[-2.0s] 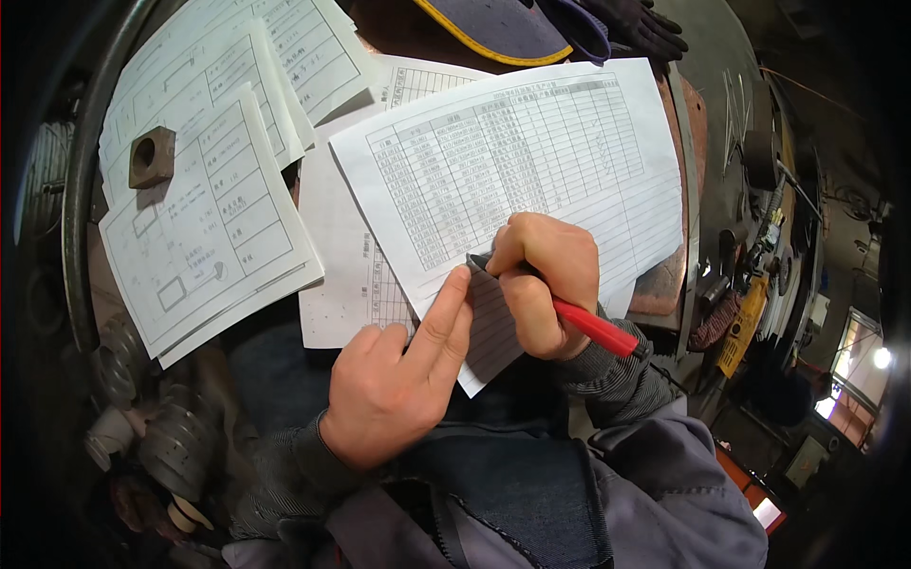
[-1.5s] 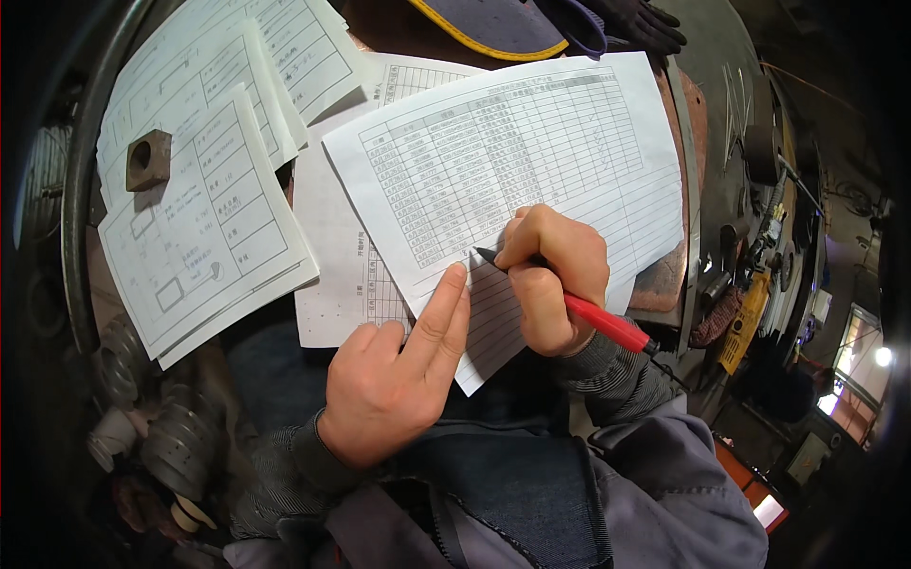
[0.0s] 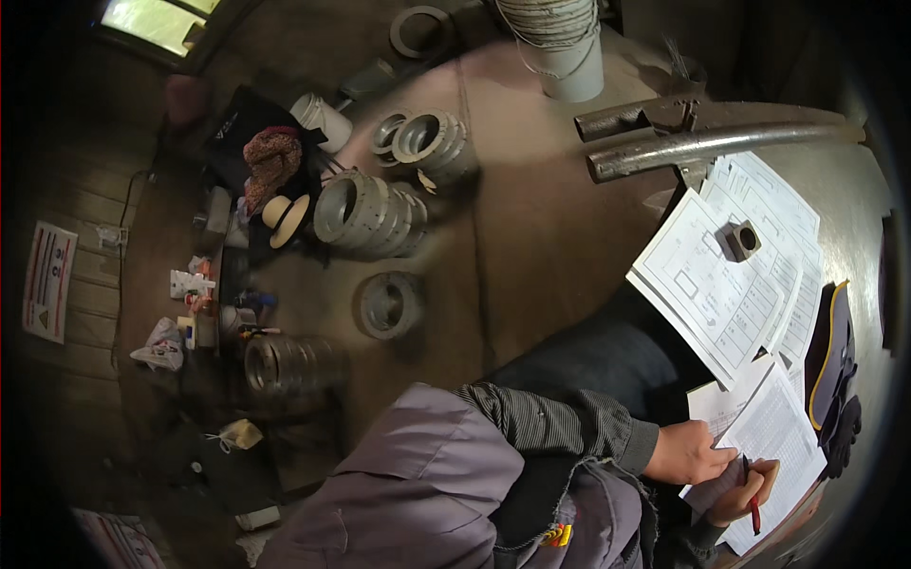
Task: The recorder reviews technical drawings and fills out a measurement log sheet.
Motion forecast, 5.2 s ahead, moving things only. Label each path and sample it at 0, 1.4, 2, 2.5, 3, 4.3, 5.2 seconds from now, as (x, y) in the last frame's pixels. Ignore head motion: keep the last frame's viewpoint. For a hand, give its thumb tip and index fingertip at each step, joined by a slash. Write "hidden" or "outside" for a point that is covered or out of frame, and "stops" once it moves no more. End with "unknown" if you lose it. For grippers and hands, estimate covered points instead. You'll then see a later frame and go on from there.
red and black pen: (752, 495) (740, 505) (731, 508) (638, 533) (469, 435) (463, 398) (403, 459)
stack of printed measurement log sheets: (757, 452) (747, 481) (741, 478) (593, 457) (418, 397) (440, 399) (371, 449)
left hand: (705, 469)/(717, 458) (677, 441)/(677, 447) (677, 475)/(688, 460) (520, 484)/(541, 459) (417, 443)/(432, 416) (442, 447)/(450, 432) (402, 499)/(400, 481)
right hand: (760, 470)/(752, 473) (745, 482)/(738, 481) (737, 485)/(731, 491) (616, 515)/(628, 501) (449, 421)/(457, 408) (448, 397)/(446, 404) (391, 460)/(392, 467)

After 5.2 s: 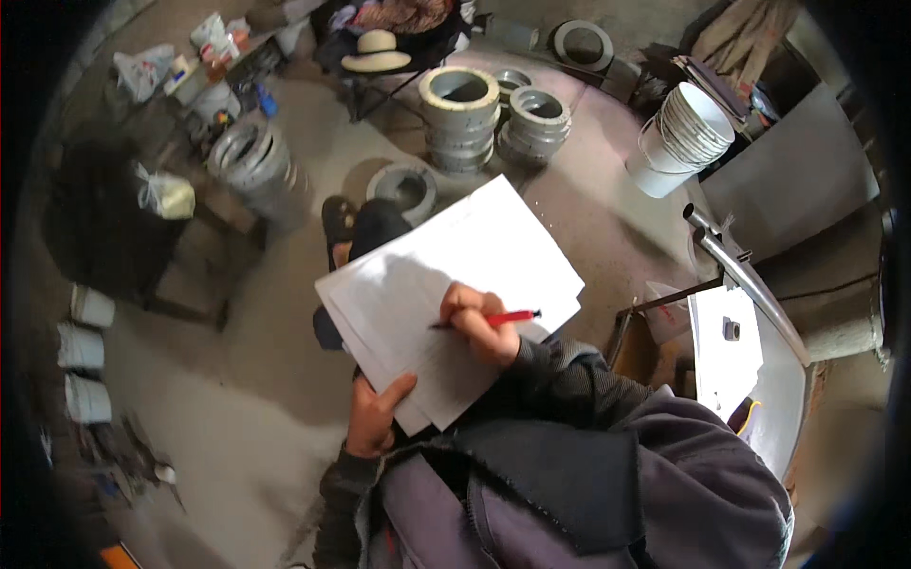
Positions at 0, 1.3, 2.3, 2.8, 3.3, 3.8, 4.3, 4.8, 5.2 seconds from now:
red and black pen: (487, 320) (514, 300) (542, 271) (521, 291) (513, 289) (529, 280) (519, 283) (514, 264) (520, 261)
stack of printed measurement log sheets: (448, 292) (496, 261) (482, 239) (472, 246) (499, 245) (480, 241) (492, 244) (487, 240) (489, 237)
left hand: (413, 373)/(406, 352) (443, 322)/(439, 309) (469, 273)/(467, 272) (453, 293)/(448, 288) (453, 301)/(452, 291) (457, 289)/(453, 280) (454, 293)/(443, 281) (459, 291)/(448, 272) (455, 293)/(446, 274)
right hand: (467, 315)/(458, 324) (480, 294)/(481, 284) (519, 265)/(516, 255) (498, 284)/(497, 274) (494, 278)/(490, 272) (506, 277)/(503, 269) (496, 278)/(497, 270) (496, 260)/(488, 240) (498, 259)/(492, 236)

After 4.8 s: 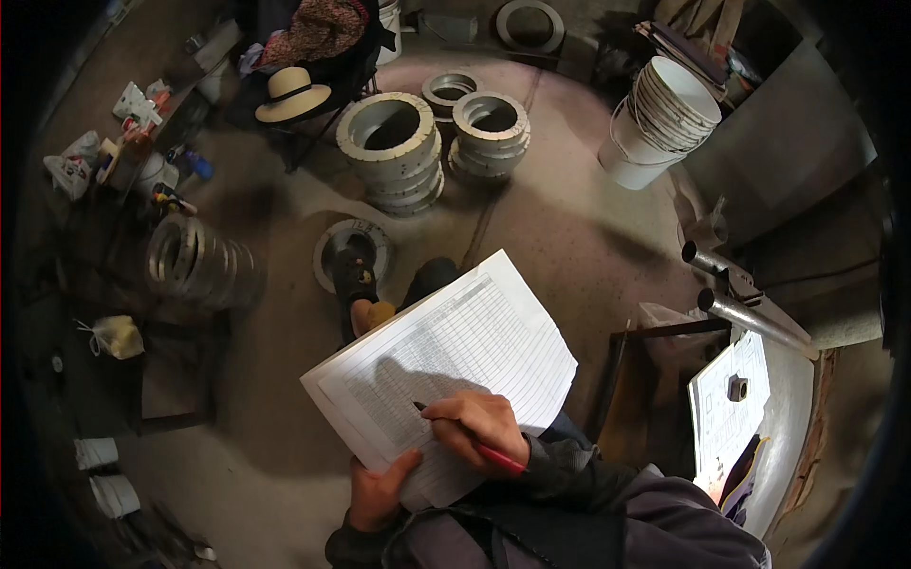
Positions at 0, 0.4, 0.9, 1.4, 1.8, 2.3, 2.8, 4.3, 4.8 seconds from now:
red and black pen: (471, 441) (476, 450) (477, 435) (465, 440) (463, 437) (491, 430) (486, 453) stops
right hand: (451, 435)/(435, 419) (451, 446)/(437, 427) (446, 425)/(437, 411) (434, 437)/(428, 428) (439, 438)/(428, 421) (465, 426)/(460, 408) (463, 444)/(459, 436) stops

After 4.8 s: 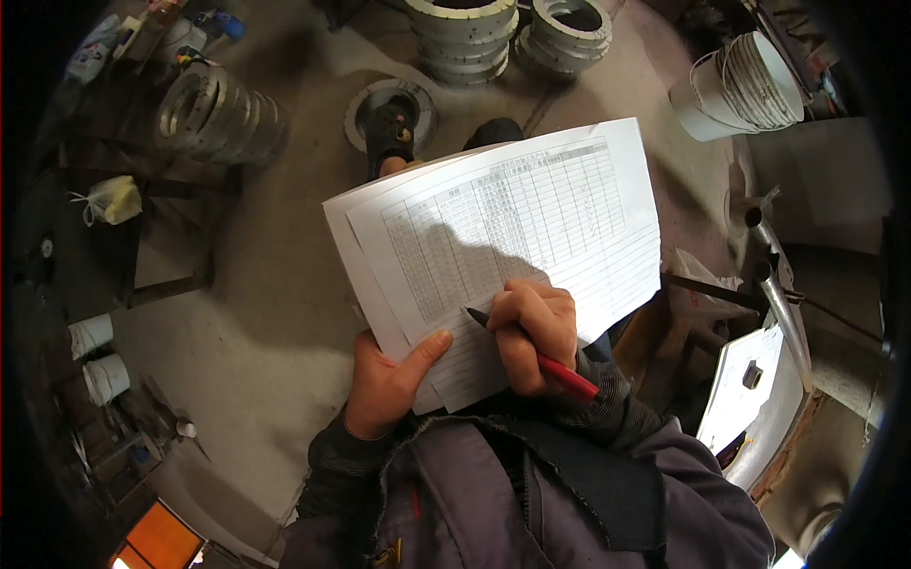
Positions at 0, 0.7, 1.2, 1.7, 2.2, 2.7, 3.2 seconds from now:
red and black pen: (534, 356) (535, 352) (551, 361) (546, 356) (541, 359) (534, 356) (542, 353)
stack of printed measurement log sheets: (492, 253) (500, 259) (505, 263) (497, 260) (509, 251) (479, 260) (512, 250)
right hand: (506, 336)/(507, 326) (508, 331)/(508, 324) (524, 341)/(526, 335) (524, 332)/(522, 331) (516, 335)/(514, 332) (510, 336)/(508, 332) (510, 330)/(510, 329)

